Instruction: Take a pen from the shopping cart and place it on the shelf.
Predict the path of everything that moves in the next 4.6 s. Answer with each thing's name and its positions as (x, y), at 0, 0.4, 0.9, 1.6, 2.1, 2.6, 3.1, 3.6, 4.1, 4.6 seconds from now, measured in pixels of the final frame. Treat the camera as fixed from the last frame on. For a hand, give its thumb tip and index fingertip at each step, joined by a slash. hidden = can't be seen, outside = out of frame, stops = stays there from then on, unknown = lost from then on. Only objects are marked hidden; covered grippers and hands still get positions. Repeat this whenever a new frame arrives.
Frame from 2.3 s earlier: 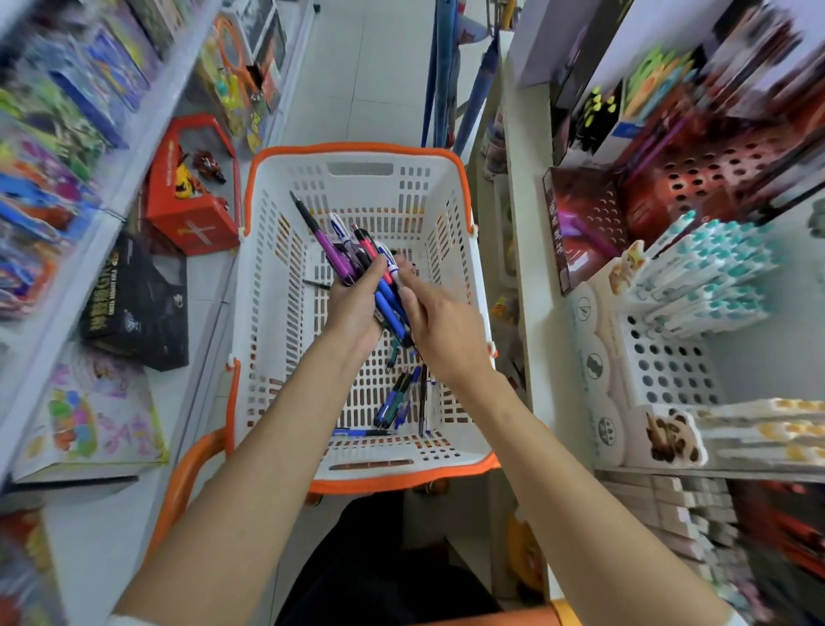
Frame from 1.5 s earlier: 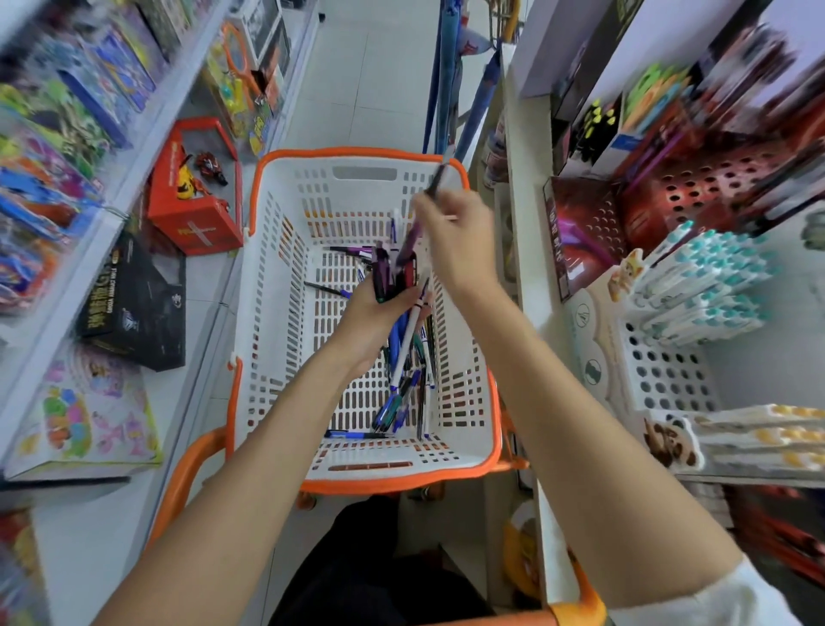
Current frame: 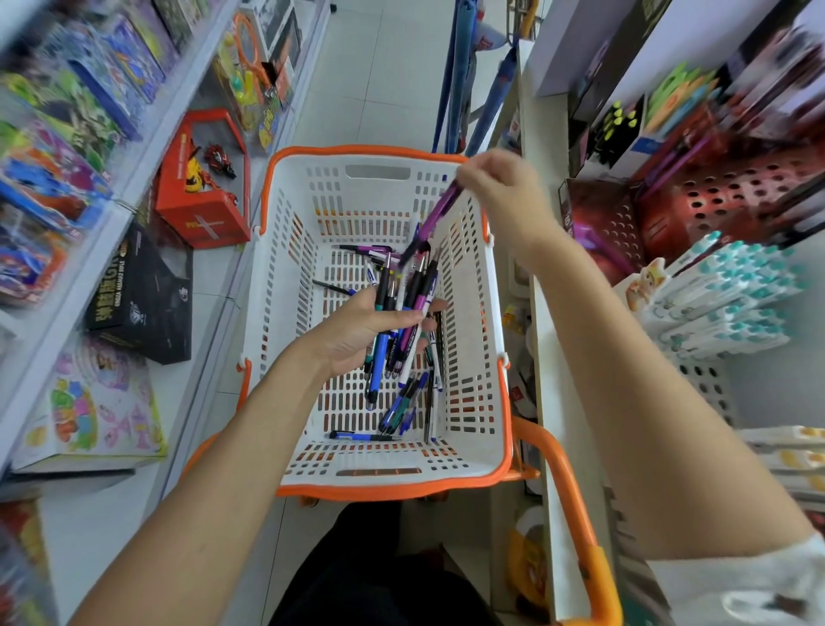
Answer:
bunch of assorted pens: (397, 316) (387, 279) (399, 308) (410, 271) (477, 294) outside outside outside outside outside
purple and black pen: (434, 217) (400, 246) hidden hidden hidden hidden hidden hidden hidden hidden
pink and black pen: hidden hidden hidden (415, 239) (500, 302) (625, 389) outside outside outside outside
white pen with blue clip: hidden (358, 229) (401, 243) (360, 222) (452, 223) outside hidden hidden outside outside
left hand: (423, 319)/(428, 297) (408, 265)/(410, 259) (425, 295)/(430, 287) (425, 252)/(436, 249) (503, 277)/(507, 277) outside outside outside outside outside
right hand: (457, 175)/(456, 184) (424, 270)/(413, 249) (437, 221)/(425, 211) (438, 262)/(434, 249) (530, 299)/(513, 299) outside unknown

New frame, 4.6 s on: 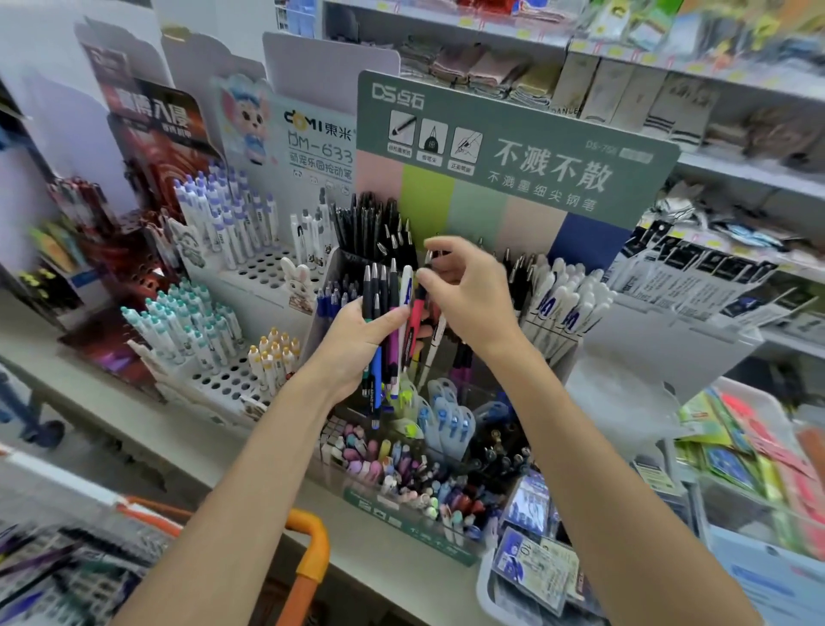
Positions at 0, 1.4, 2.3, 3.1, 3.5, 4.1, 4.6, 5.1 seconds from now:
bunch of assorted pens: (384, 329) (362, 299) (396, 315) (396, 340) (415, 337) (382, 315) (393, 315) (405, 317)
pink and black pen: (416, 310) (432, 294) hidden hidden hidden hidden hidden hidden
white pen with blue clip: (405, 294) (438, 326) (445, 345) stops
blue and black pen: hidden hidden hidden (406, 366) (419, 363) (400, 348) (410, 328) (417, 331)
blue and black pen: hidden hidden hidden hidden hidden hidden (392, 308) (408, 298)
teal and black pen: hidden hidden hidden (388, 343) (406, 343) (377, 328) (377, 320) (389, 317)
left hand: (406, 307)/(409, 304) (377, 276)/(383, 270) (426, 292)/(438, 296) (411, 313)/(421, 310) (443, 314)/(464, 317) (394, 298)/(405, 280) (404, 301)/(416, 289) (424, 300)/(439, 294)
right hand: (423, 267)/(426, 240) (441, 289)/(449, 275) (427, 261)/(433, 237) (480, 331)/(477, 307) (434, 277)/(432, 258) (489, 293)/(492, 290) (476, 328)/(470, 318) (427, 270)/(427, 249)

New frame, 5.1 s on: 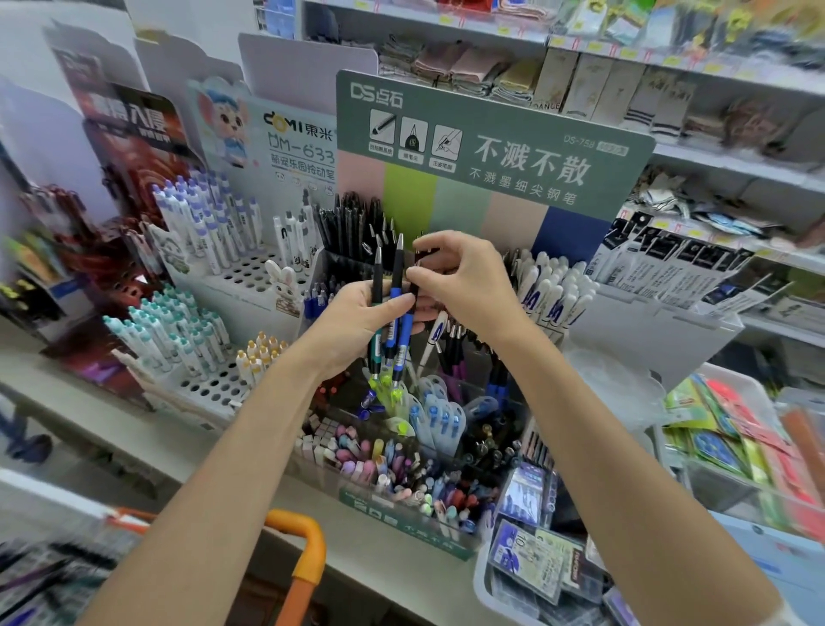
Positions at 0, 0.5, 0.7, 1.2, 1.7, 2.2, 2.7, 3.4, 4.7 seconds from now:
bunch of assorted pens: (392, 316) (437, 313) (446, 316) hidden hidden hidden hidden hidden hidden
blue and black pen: (405, 329) (528, 353) (514, 385) hidden hidden hidden hidden hidden hidden
blue and black pen: (394, 297) (446, 288) (454, 301) (482, 334) (517, 381) hidden hidden hidden hidden
teal and black pen: (376, 316) (431, 325) (437, 334) (446, 353) (421, 347) (424, 333) (420, 287) hidden hidden
left hand: (410, 299)/(425, 292) (453, 300)/(472, 300) (454, 318)/(458, 318) (477, 335)/(496, 337) (430, 336)/(448, 335) (436, 317)/(458, 324) (317, 302)/(328, 286) (250, 346)/(267, 328) outside
right hand: (412, 268)/(412, 248) (542, 319)/(544, 307) (527, 352)/(527, 344) (513, 305)/(523, 267) (525, 349)/(526, 318) (483, 293)/(480, 268) (435, 253)/(434, 244) (352, 299)/(344, 291) (132, 544)/(97, 501)

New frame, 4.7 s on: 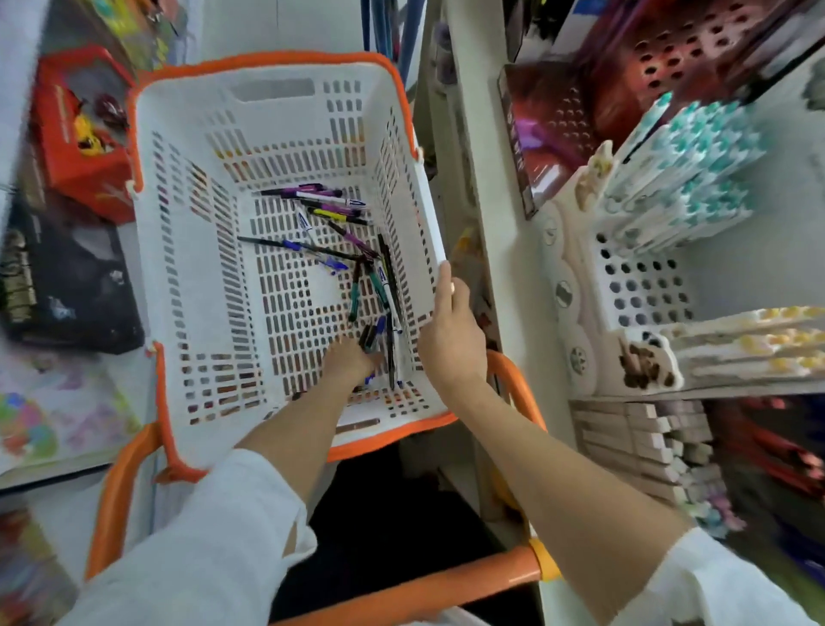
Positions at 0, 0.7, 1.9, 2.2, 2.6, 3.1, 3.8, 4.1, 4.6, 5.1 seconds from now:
bunch of blue, black and white pens: (371, 338) (388, 330) (337, 320) (339, 286) (342, 275) (357, 277) (363, 273) (340, 245) (401, 229) (804, 272)
slim black pen: hidden hidden hidden (309, 290) (305, 273) (322, 262) (330, 243) (359, 88) (427, 224) (659, 263)
white pen with blue clip: hidden hidden (337, 285) (317, 236) (319, 223) (346, 214) (350, 244) (309, 203) (360, 194) outside
left hand: (380, 351)/(362, 368) (379, 346)/(373, 344) (353, 332)/(355, 329) (357, 287)/(373, 287) (365, 286)/(379, 262) (381, 295)/(397, 264) (380, 295)/(392, 261) (360, 251)/(368, 233) (422, 223)/(431, 209) (820, 303)/outside
right hand: (439, 322)/(452, 264) (432, 326)/(448, 267) (431, 323)/(447, 265) (382, 256)/(376, 247) (374, 241)/(363, 224) (350, 211)/(358, 214) (334, 202)/(336, 195) (426, 45)/(431, 51) (462, 241)/(444, 223) outside

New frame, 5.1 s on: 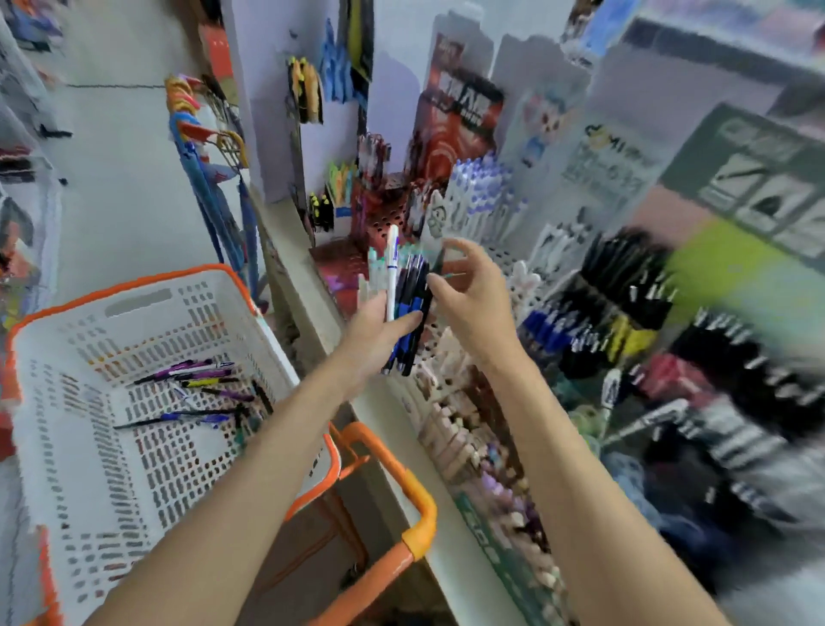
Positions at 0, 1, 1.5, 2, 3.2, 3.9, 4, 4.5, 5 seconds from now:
bunch of blue, black and white pens: (405, 303) (566, 272) (572, 272) (619, 300) (707, 442) (632, 351) (619, 339) (673, 399) (704, 429)
slim black pen: (369, 321) (676, 251) (645, 265) hidden hidden hidden hidden hidden hidden
translucent blue pen: hidden hidden hidden hidden (726, 455) (720, 416) (773, 417) outside hidden
white pen with blue clip: (392, 268) (555, 238) (563, 240) (616, 256) (718, 403) (637, 318) (622, 304) (688, 357) (716, 391)
left hand: (420, 313)/(427, 300) (576, 282)/(577, 282) (583, 286)/(587, 284) (630, 312)/(645, 305) (729, 453)/(746, 457) (650, 366)/(668, 370) (636, 348)/(648, 354) (691, 401)/(708, 415) (720, 439)/(746, 441)
right hand: (432, 273)/(439, 241) (724, 209)/(738, 192) (673, 238)/(663, 267) (684, 270)/(697, 251) outside (782, 396)/outside outside outside outside

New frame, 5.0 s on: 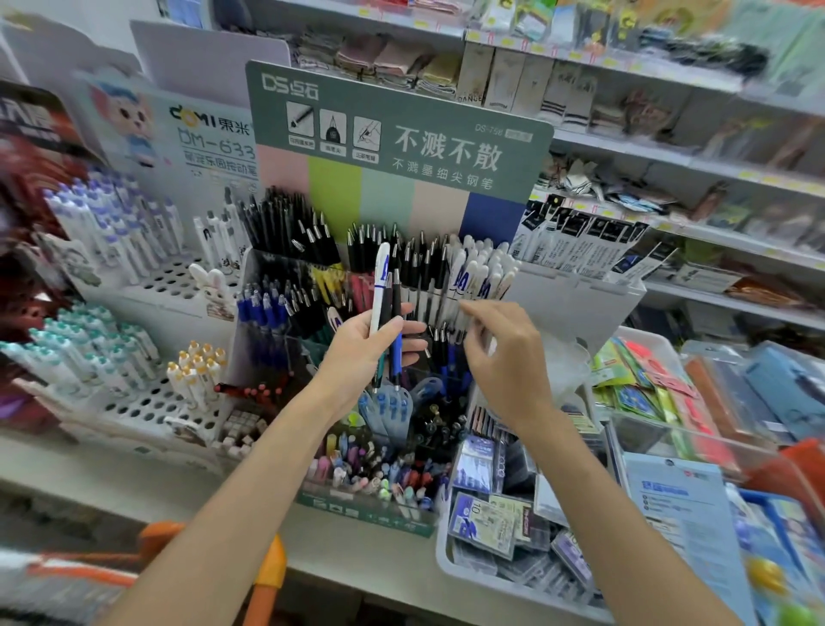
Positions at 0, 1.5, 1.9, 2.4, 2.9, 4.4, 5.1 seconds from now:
bunch of blue, black and white pens: (388, 316) (354, 283) hidden hidden hidden hidden hidden
teal and black pen: (382, 355) (360, 289) (373, 285) (311, 296) hidden hidden hidden
white pen with blue clip: (379, 287) (353, 251) (273, 249) (236, 257) (309, 260) hidden hidden
left hand: (398, 317)/(412, 307) (359, 285)/(382, 298) (275, 274)/(307, 290) (230, 277)/(271, 296) (294, 282)/(329, 303) outside outside
right hand: (473, 327)/(462, 301) (364, 253)/(369, 233) (385, 257)/(390, 234) (311, 277)/(314, 262) (316, 250)/(323, 220) (63, 522)/(48, 526) (37, 580)/outside

